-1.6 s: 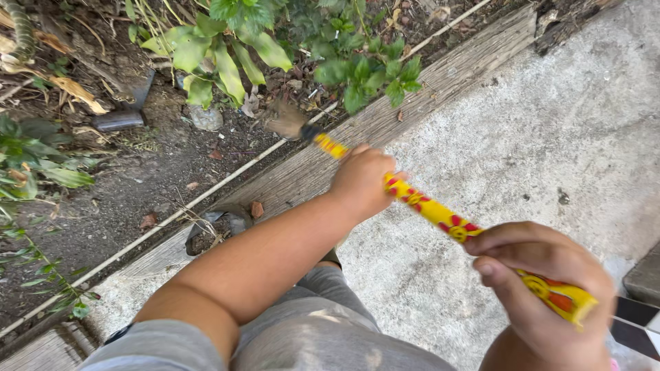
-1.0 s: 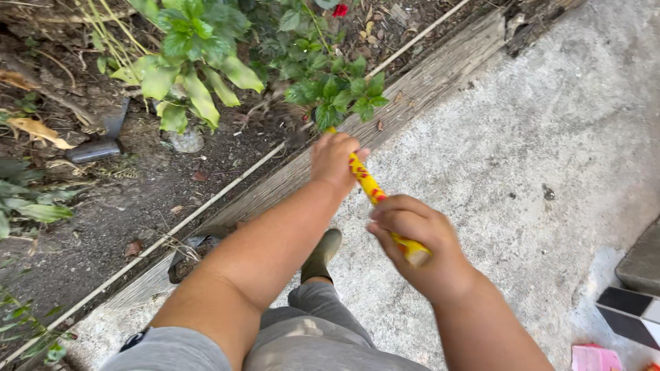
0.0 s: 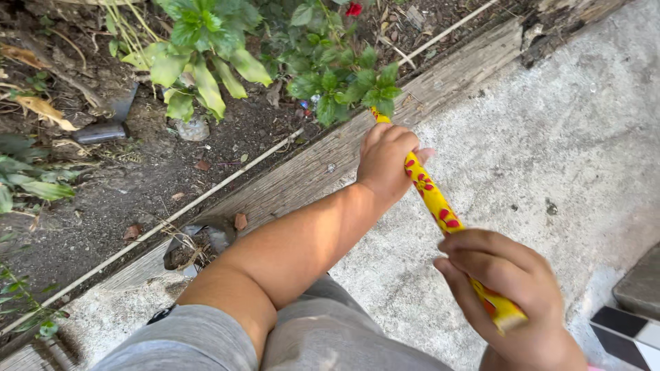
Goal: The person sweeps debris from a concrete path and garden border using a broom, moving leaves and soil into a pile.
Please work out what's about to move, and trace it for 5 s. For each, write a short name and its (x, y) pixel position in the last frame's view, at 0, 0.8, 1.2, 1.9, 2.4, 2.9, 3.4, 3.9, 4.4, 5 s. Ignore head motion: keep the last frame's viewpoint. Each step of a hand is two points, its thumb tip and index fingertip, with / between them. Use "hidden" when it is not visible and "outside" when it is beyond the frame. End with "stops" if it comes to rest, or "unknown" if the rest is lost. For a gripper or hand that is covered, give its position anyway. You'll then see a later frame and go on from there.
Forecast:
yellow flower-patterned broom: (418, 173) (509, 210) (568, 289) (536, 236) (543, 203) (539, 140) (490, 132) (505, 124) (519, 113) (574, 157)
pile of dry leaves and litter: (345, 77) (382, 80) (393, 85) (393, 85) (393, 85) (397, 70) (380, 74) (384, 83) (397, 78) (321, 91)
left hand: (430, 151)/(414, 154) (490, 187)/(472, 182) (542, 265)/(519, 252) (504, 221)/(497, 211) (509, 192)/(501, 184) (490, 137)/(486, 127) (452, 151)/(456, 141) (460, 141)/(470, 121) (464, 141)/(468, 105) (517, 149)/(510, 142)
right hand: (441, 268)/(455, 266) (607, 328)/(627, 331) outside (591, 341)/(604, 344) (598, 279)/(616, 283) (626, 203)/(637, 203) (545, 140)/(542, 141) (562, 135)/(557, 136) (580, 136)/(582, 136) outside

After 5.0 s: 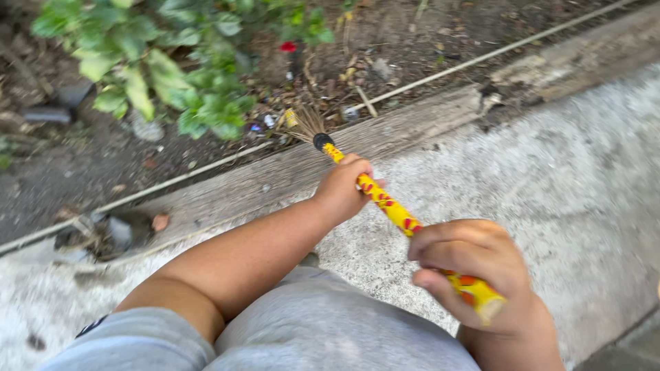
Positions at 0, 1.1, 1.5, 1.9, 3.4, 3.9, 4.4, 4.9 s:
yellow flower-patterned broom: (375, 193) (120, 190) (169, 136) (197, 162) (315, 151) (321, 151) (443, 122) (345, 152)
pile of dry leaves and litter: (284, 115) (284, 115) (259, 90) (174, 45) (274, 72) (330, 85) (411, 42) (406, 39)
small yellow wrapper: (290, 117) hidden hidden hidden (279, 82) (329, 88) (400, 53) (421, 64)
left hand: (375, 186)/(367, 177) (160, 192)/(146, 180) (232, 136)/(221, 137) (228, 167)/(222, 163) (332, 159)/(321, 154) (309, 140)/(309, 140) (440, 120)/(430, 126) (331, 155)/(330, 153)
right hand: (408, 276)/(425, 266) (87, 215)/(86, 204) (81, 176)/(78, 169) (168, 174)/(171, 167) (315, 197)/(322, 197) (331, 174)/(340, 169) (466, 164)/(485, 156) (385, 170)/(389, 163)

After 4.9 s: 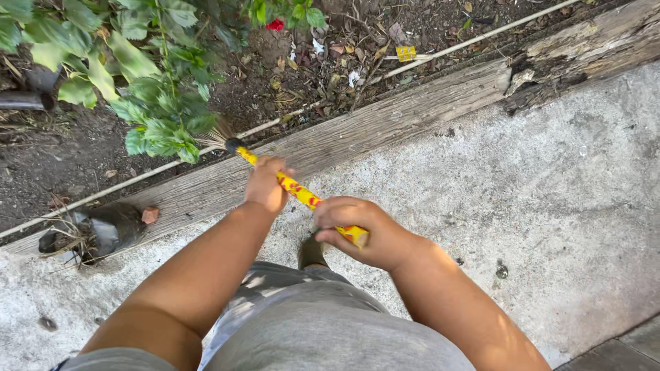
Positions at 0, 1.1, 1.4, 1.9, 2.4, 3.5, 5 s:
yellow flower-patterned broom: (292, 187) (359, 169) (302, 190) (349, 177) (377, 165) (345, 175) (444, 155)
pile of dry leaves and litter: (340, 64) (317, 65) (318, 64) (318, 64) (325, 58) (396, 32) (396, 32)
left hand: (290, 173)/(289, 172) (370, 143)/(358, 147) (299, 161)/(294, 158) (346, 165)/(336, 170) (391, 149)/(375, 152) (344, 149)/(338, 154) (420, 158)/(417, 149)
right hand: (318, 238)/(322, 230) (374, 269)/(391, 271) (332, 242)/(336, 233) (411, 251)/(424, 247) (414, 276)/(425, 270) (361, 230)/(368, 222) (527, 227)/(541, 222)

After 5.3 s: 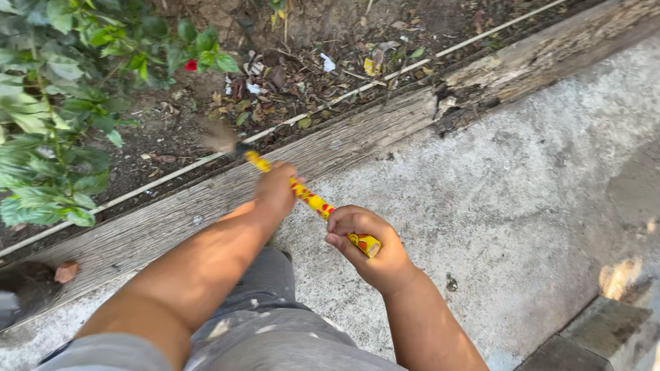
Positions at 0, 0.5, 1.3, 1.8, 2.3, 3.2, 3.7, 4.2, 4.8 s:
yellow flower-patterned broom: (303, 193) (364, 148) (343, 129) (349, 127) (325, 133) (317, 114) (268, 130) (270, 158) (328, 149)
pile of dry leaves and litter: (299, 78) (303, 51) (312, 20) (318, 31) (326, 42) (296, 37) (315, 42) stops
left hand: (303, 176)/(298, 176) (372, 135)/(366, 138) (349, 135)/(335, 135) (356, 127)/(346, 130) (319, 124)/(316, 119) (329, 115)/(316, 119) (263, 113)/(263, 112) (274, 160)/(272, 160) (319, 166)/(323, 160)
right hand: (331, 241)/(338, 237) (382, 225)/(394, 215) (379, 206)/(394, 192) (372, 191)/(386, 178) (351, 173)/(354, 160) (361, 192)/(376, 154) (276, 174)/(285, 168) (306, 184)/(314, 175) (411, 151)/(425, 154)

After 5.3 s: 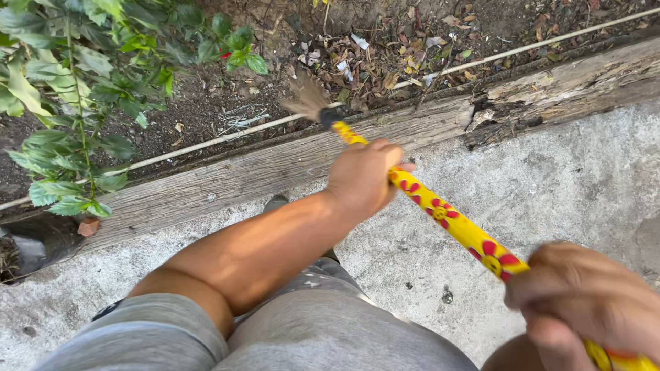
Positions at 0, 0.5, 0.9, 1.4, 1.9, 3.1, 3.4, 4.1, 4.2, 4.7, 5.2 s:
yellow flower-patterned broom: (410, 187) (424, 180) (390, 193) (512, 189) (487, 179) (567, 201) (575, 209) (516, 190) (487, 188) (477, 183) (395, 184)
pile of dry leaves and litter: (376, 62) (395, 57) (418, 58) (467, 60) (456, 64) (449, 74) (471, 78) (446, 75) (441, 71) (436, 75) (400, 73)
left hand: (393, 177)/(384, 173) (409, 142)/(408, 143) (386, 175)/(378, 180) (498, 173)/(476, 174) (476, 162)/(459, 163) (550, 179)/(530, 182) (528, 196)/(526, 190) (483, 169)/(470, 168) (448, 176)/(443, 173) (460, 160)/(442, 167) (377, 166)/(373, 164)
right hand: (522, 313)/(533, 309) (451, 285)/(474, 279) (418, 243)/(432, 243) (620, 301)/(636, 304) (514, 233)/(539, 239) (658, 280)/outside outside (625, 281)/(644, 282) (620, 261)/(627, 264) (539, 267)/(566, 263) (431, 245)/(442, 240)

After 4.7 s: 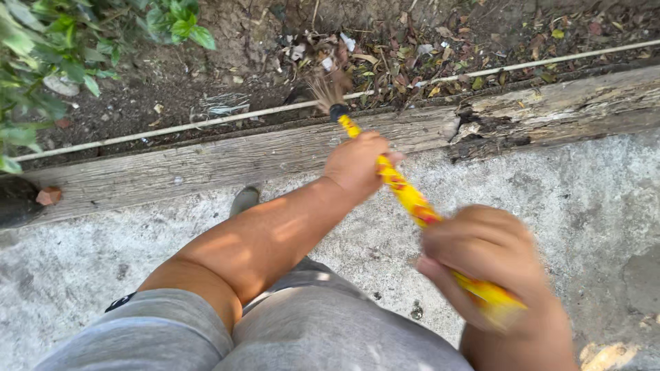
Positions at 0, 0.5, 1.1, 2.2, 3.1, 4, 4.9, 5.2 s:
yellow flower-patterned broom: (394, 178) (323, 175) (327, 169) (298, 164) (278, 174) (318, 184) (267, 143) (332, 125)
pile of dry leaves and litter: (366, 62) (337, 59) (337, 59) (294, 43) (360, 56) stops
left hand: (398, 159)/(380, 165) (324, 160)/(321, 158) (328, 148)/(325, 152) (322, 151)/(313, 149) (300, 164)/(288, 163) (335, 176)/(324, 174) (284, 138)/(269, 135) (333, 105)/(331, 107)
right hand: (417, 268)/(440, 264) (324, 236)/(333, 231) (342, 238)/(353, 235) (271, 267)/(280, 266) (271, 225)/(280, 224) (314, 274)/(323, 273) (269, 220)/(277, 216) (331, 165)/(340, 163)

